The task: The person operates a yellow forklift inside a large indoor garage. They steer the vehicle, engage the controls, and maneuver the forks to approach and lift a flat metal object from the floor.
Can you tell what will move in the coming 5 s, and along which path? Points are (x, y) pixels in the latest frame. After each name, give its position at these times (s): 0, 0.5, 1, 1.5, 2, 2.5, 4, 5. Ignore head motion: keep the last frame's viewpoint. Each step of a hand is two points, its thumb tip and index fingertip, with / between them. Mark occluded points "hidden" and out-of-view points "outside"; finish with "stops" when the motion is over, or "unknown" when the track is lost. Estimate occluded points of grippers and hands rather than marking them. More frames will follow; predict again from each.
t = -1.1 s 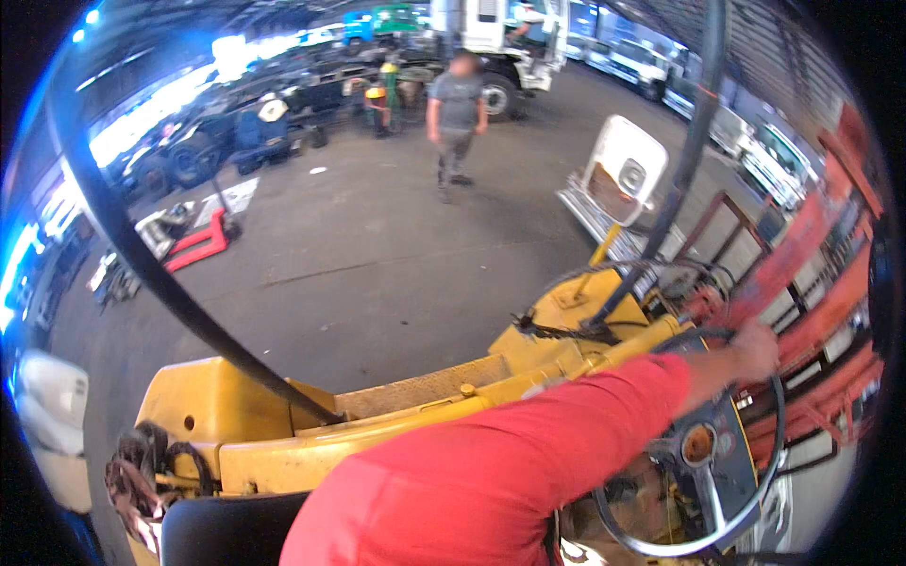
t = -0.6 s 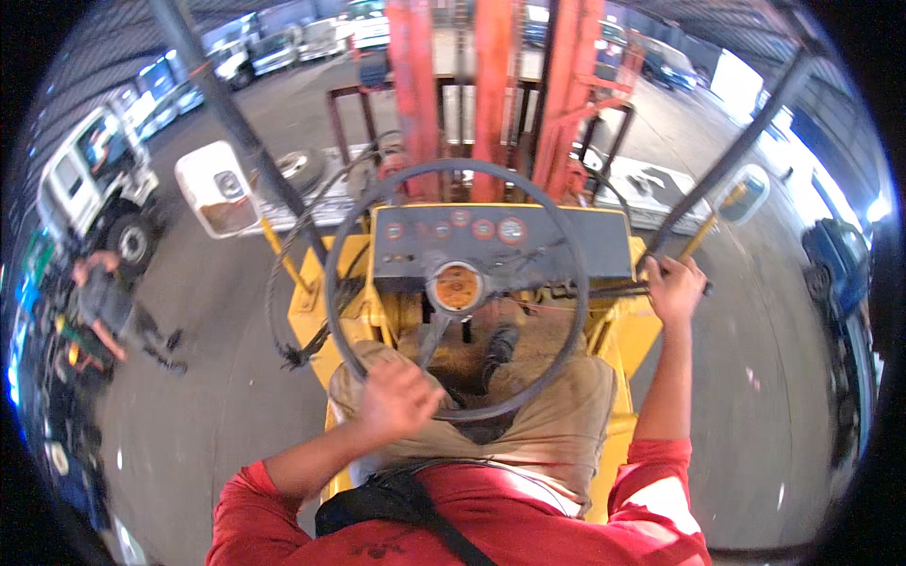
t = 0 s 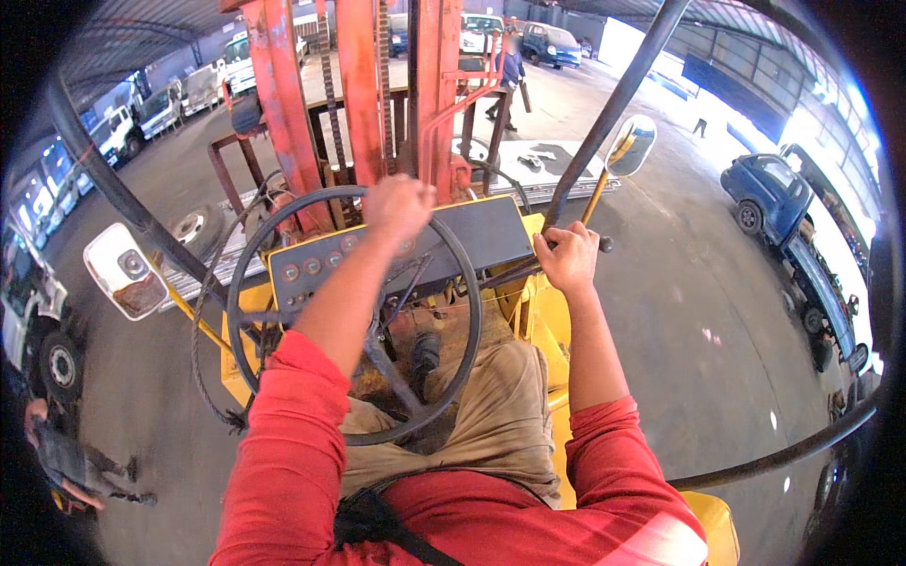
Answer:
dark gray steering wheel: (354, 316) (351, 313) (350, 313) (350, 315) (358, 315) (369, 307) (374, 303) (375, 299)
black control lever: (549, 258) (552, 257) (549, 255) (548, 255) (550, 246) (551, 240) (560, 244) (564, 239)
yellow forklift with red mast: (403, 255) (406, 258) (383, 256) (399, 257) (349, 268) (353, 263) (407, 254) (389, 250)
left hand: (431, 190)/(417, 202) (294, 193)/(283, 211) (258, 331)/(251, 352) (335, 413)/(323, 423) (406, 422)/(383, 432) (431, 404)/(405, 415) (526, 285)/(508, 292) (309, 191)/(300, 204)
right hand: (538, 238)/(546, 246) (539, 235)/(549, 246) (537, 231)/(547, 238) (535, 234)/(547, 243) (552, 224)/(556, 213) (553, 212)/(565, 217) (545, 223)/(556, 230) (552, 216)/(561, 222)

